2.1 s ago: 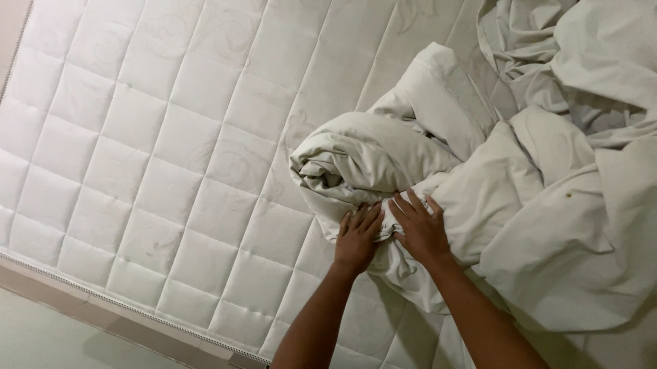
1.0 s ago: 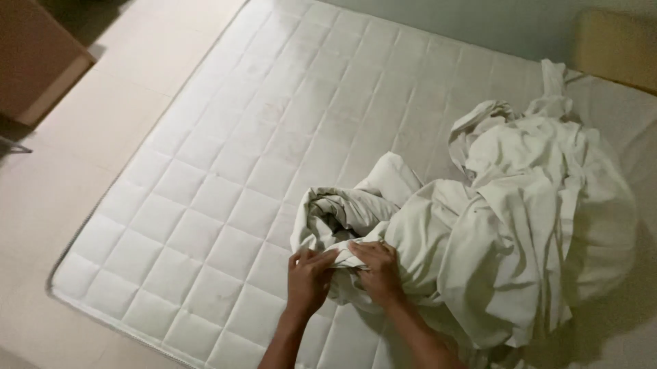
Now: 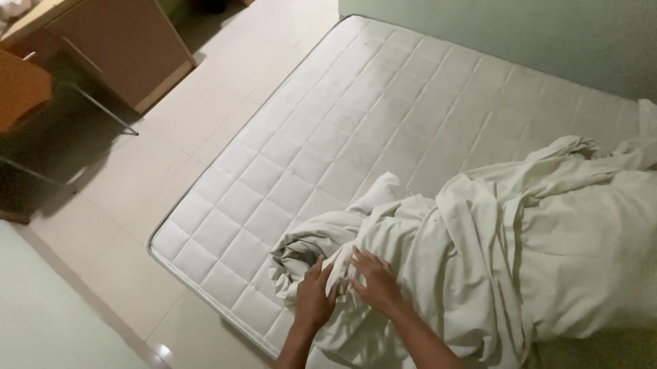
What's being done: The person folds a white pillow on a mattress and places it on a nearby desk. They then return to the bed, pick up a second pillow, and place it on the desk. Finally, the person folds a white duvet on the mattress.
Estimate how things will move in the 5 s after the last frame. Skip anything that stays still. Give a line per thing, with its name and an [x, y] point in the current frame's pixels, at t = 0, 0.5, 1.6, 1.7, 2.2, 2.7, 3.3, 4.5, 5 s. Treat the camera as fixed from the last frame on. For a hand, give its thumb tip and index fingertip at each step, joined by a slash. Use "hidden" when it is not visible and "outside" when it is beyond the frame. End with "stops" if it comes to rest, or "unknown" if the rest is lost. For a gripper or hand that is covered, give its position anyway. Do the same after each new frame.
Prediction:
white duvet: [462, 261] [458, 252] [525, 262] [526, 260] [522, 253] [513, 254] [481, 257] [479, 250] [489, 247]
left hand: [338, 282]/[332, 263] [419, 295]/[417, 268] [574, 350]/[569, 289] [564, 341]/[566, 287] [539, 310]/[554, 285] [504, 296]/[528, 278] [434, 275]/[450, 251] [500, 267]/[498, 241] [506, 269]/[504, 243]
right hand: [352, 279]/[351, 258] [446, 294]/[453, 270] [571, 337]/[575, 304] [570, 339]/[573, 303] [579, 334]/[579, 304] [573, 339]/[598, 299] [518, 295]/[515, 254] [539, 323]/[572, 316] [560, 328]/[579, 312]

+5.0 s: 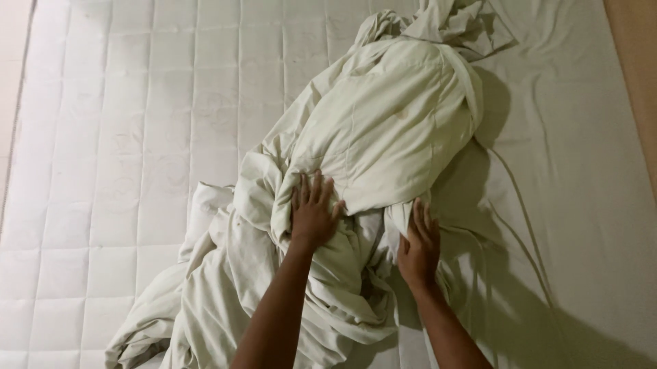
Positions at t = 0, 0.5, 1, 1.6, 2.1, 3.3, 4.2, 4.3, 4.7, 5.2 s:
white duvet: [316, 195] [316, 201] [310, 199] [314, 200] [303, 219] [227, 270] [227, 264] [226, 260] [226, 260] [232, 253]
left hand: [342, 204]/[330, 180] [360, 226]/[350, 195] [380, 220]/[352, 180] [359, 212]/[362, 198] [299, 239]/[301, 226] [209, 337]/[189, 321] [265, 280]/[218, 256] [265, 280]/[218, 255] [258, 278]/[218, 254] [256, 271]/[219, 251]
right hand: [405, 229]/[410, 206] [373, 238]/[365, 213] [398, 236]/[392, 204] [391, 212]/[393, 167] [355, 209]/[327, 176] [225, 321]/[186, 285] [269, 280]/[231, 251] [276, 273]/[234, 241] [291, 284]/[265, 244] [265, 314]/[245, 248]

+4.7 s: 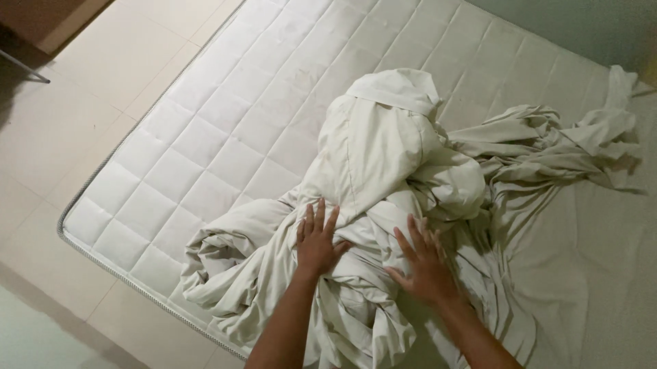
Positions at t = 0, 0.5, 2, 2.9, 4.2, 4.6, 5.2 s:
white duvet: [344, 215] [346, 213] [359, 197] [356, 203] [352, 195] [349, 194] [349, 189]
left hand: [350, 246]/[336, 206] [347, 239]/[332, 203] [351, 203]/[346, 185] [367, 293]/[364, 257] [346, 248]/[339, 214] [365, 241]/[350, 210] [345, 212]/[342, 193]
right hand: [387, 272]/[396, 227] [347, 279]/[364, 218] [358, 237]/[354, 200] [358, 227]/[360, 195] [357, 235]/[387, 195] [363, 231]/[369, 198] [349, 221]/[370, 190]

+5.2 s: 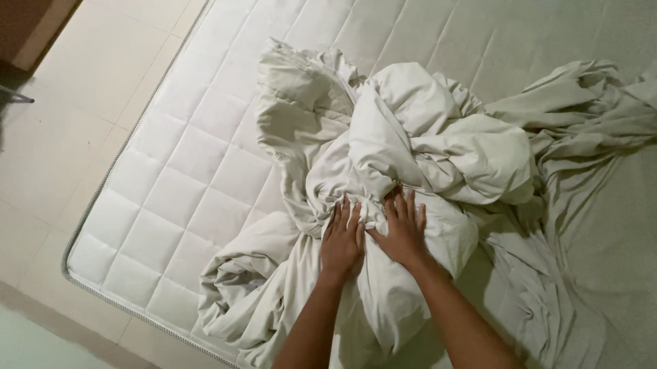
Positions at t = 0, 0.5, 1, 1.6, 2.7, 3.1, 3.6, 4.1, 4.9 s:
white duvet: [364, 195] [367, 193] [368, 192] [369, 196] [378, 215] [363, 210] [348, 201] [340, 199] [332, 184]
left hand: [363, 225]/[358, 202] [365, 221]/[360, 202] [365, 219]/[361, 199] [365, 221]/[361, 199] [347, 303]/[318, 268] [315, 278]/[294, 237] [303, 267]/[287, 228] [313, 265]/[290, 201] [317, 251]/[284, 198]
right hand: [368, 230]/[388, 193] [370, 220]/[393, 192] [370, 220]/[393, 191] [411, 348]/[384, 276] [355, 228]/[342, 199] [345, 304]/[331, 229] [337, 271]/[324, 214] [332, 260]/[315, 213] [319, 250]/[305, 202]

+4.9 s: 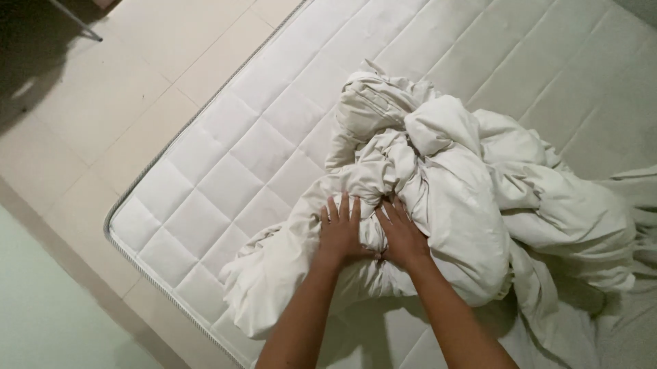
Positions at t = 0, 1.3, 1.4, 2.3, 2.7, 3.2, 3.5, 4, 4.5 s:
white duvet: [411, 195] [412, 205] [414, 207] [426, 216] [425, 209] [423, 205] [412, 209] [391, 208] [388, 207]
left hand: [378, 257]/[356, 196] [372, 258]/[353, 201] [376, 267]/[355, 211] [357, 270]/[365, 233] [357, 264]/[360, 227] [354, 264]/[366, 240] [332, 257]/[349, 238] [293, 253]/[307, 234] [315, 280]/[311, 252]
right hand: [379, 257]/[378, 206] [372, 268]/[362, 216] [371, 267]/[365, 217] [377, 276]/[373, 226] [381, 265]/[374, 231] [384, 263]/[376, 239] [370, 259]/[363, 235] [330, 257]/[324, 229] [385, 244]/[453, 217]

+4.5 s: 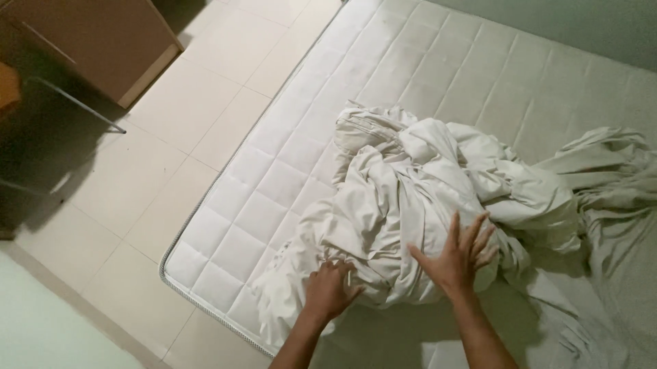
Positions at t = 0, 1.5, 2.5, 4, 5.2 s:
white duvet: [406, 215] [439, 198] [450, 211] [385, 204] [330, 188]
left hand: [360, 291]/[350, 268] [446, 226]/[449, 203] [431, 248]/[464, 222] [334, 214]/[365, 192] [277, 191]/[289, 159]
right hand: [411, 248]/[460, 211] [408, 263]/[472, 237] [438, 262]/[485, 232] [369, 237]/[386, 210] [281, 238]/[315, 203]

